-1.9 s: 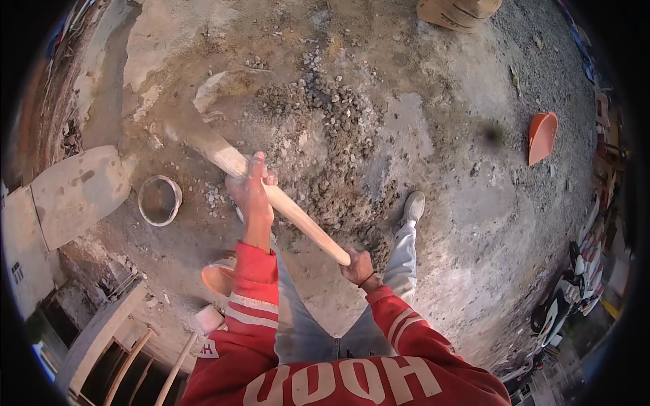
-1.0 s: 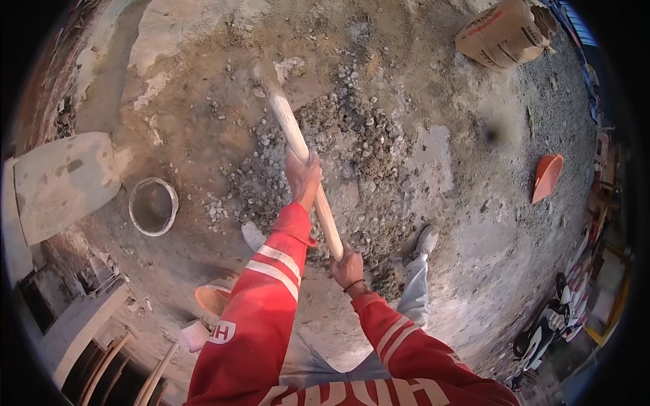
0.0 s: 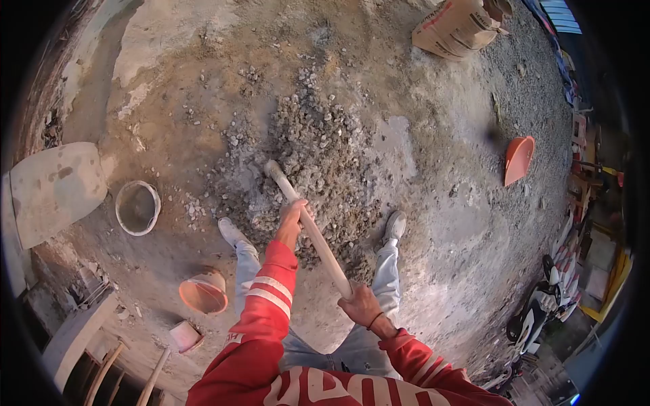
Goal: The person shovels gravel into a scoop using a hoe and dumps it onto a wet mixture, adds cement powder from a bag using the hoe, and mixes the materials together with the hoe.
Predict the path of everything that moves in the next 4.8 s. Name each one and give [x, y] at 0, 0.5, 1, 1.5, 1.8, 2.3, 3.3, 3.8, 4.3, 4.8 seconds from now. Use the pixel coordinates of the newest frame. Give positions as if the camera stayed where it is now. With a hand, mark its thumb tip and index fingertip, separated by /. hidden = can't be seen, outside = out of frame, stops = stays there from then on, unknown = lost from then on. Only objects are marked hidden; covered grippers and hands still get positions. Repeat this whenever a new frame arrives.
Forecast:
wooden-handled hoe: [303, 215] [287, 144] [326, 227] [227, 144] [226, 160] [315, 245] [324, 138] [330, 160] [318, 231] [363, 137]
left hand: [304, 198]/[303, 203] [320, 140]/[307, 139] [333, 230]/[325, 228] [238, 145]/[231, 147] [234, 153]/[230, 158] [309, 221]/[305, 225] [335, 131]/[327, 129] [332, 154]/[326, 156] [335, 233]/[327, 231] [366, 126]/[356, 123]
right hand: [342, 300]/[348, 293] [348, 259]/[350, 249] [339, 312]/[342, 304] [264, 227]/[269, 213] [248, 219]/[253, 211] [377, 313]/[376, 301] [333, 228]/[334, 219] [334, 233]/[338, 227] [333, 316]/[334, 309] [356, 200]/[358, 193]

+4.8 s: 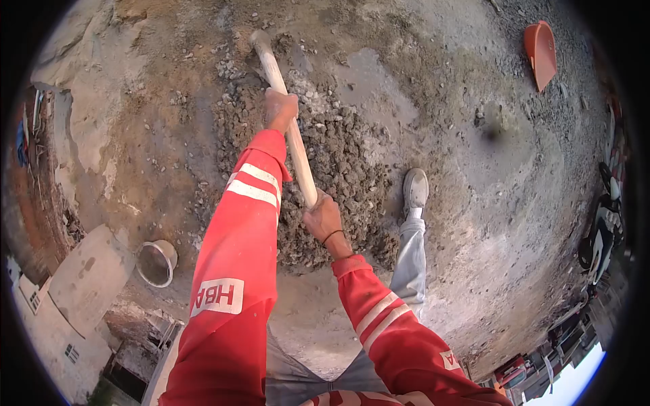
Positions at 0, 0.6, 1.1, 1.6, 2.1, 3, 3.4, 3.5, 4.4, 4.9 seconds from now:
wooden-handled hoe: [287, 114] [300, 247] [232, 289] [265, 264] [292, 283] [187, 208] [229, 262] [222, 277] [259, 228] [188, 168]
left hand: [291, 93]/[280, 96] [311, 219]/[313, 223] [199, 293]/[197, 297] [270, 251]/[265, 253] [276, 259]/[277, 263] [199, 195]/[198, 198] [247, 245]/[251, 246] [236, 252]/[240, 254] [261, 198]/[258, 202] [188, 151]/[184, 155]
right hand: [306, 208]/[310, 194] [315, 346]/[328, 335] [367, 335]/[368, 327] [303, 325]/[306, 312] [403, 364]/[406, 347] [214, 264]/[219, 252] [248, 331]/[263, 324] [250, 354]/[263, 343] [292, 312]/[296, 301] [237, 230]/[239, 216]

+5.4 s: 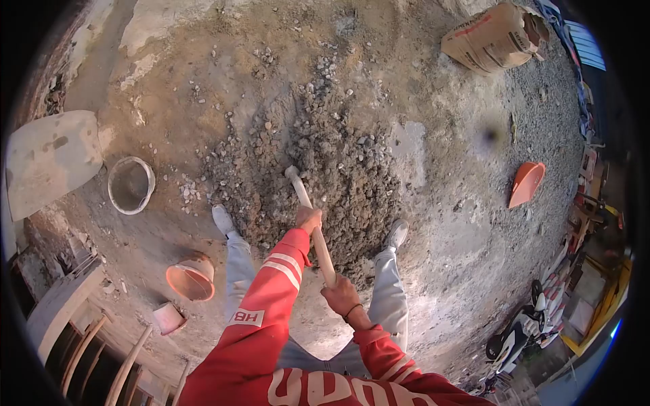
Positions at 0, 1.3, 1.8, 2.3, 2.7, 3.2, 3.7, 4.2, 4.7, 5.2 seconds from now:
wooden-handled hoe: [313, 221] [270, 203] [200, 203] [284, 256] [210, 221] [207, 221] [278, 249] [217, 149] [273, 230] [322, 275]
left hand: [318, 213]/[313, 215] [271, 182]/[267, 184] [201, 190]/[201, 193] [291, 247]/[288, 249] [216, 215]/[212, 218] [211, 206]/[211, 210] [287, 248]/[282, 250] [224, 138]/[223, 143] [287, 220]/[285, 224] [312, 255]/[307, 259]
right hand: [326, 291]/[334, 284] [305, 280]/[309, 268] [236, 246]/[238, 237] [349, 313]/[347, 298] [272, 273]/[270, 258] [243, 267]/[244, 259] [329, 322]/[330, 312] [241, 202]/[246, 195] [292, 296]/[301, 286] [407, 324]/[409, 320]

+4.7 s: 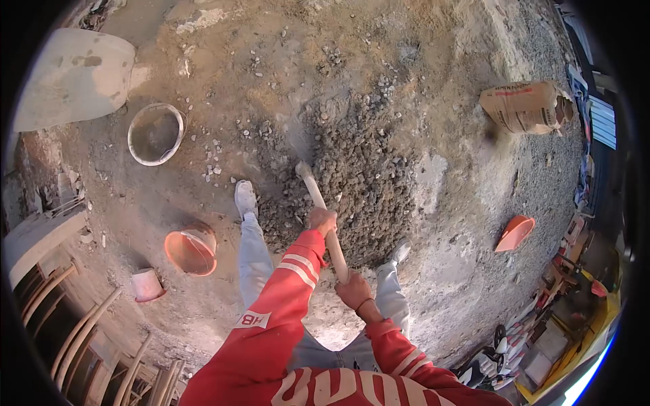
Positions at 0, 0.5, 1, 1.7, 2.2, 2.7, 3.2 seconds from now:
wooden-handled hoe: [324, 219] [365, 269] [351, 236] [352, 170] [322, 229] [305, 201] [299, 180]
orange plastic bucket: [191, 250] [191, 250] [191, 250] [191, 250] [191, 250] [191, 250] [173, 242]
left hand: [333, 214]/[328, 216] [366, 249]/[359, 252] [351, 218]/[348, 220] [355, 160]/[348, 158] [330, 232]/[320, 228] [202, 257]/[213, 259] [173, 268]/[174, 268]
right hand: [339, 283]/[346, 275] [420, 324]/[422, 321] [366, 311]/[367, 306] [354, 251]/[357, 242] [342, 316]/[345, 311] [330, 279]/[335, 270] [316, 257]/[323, 256]

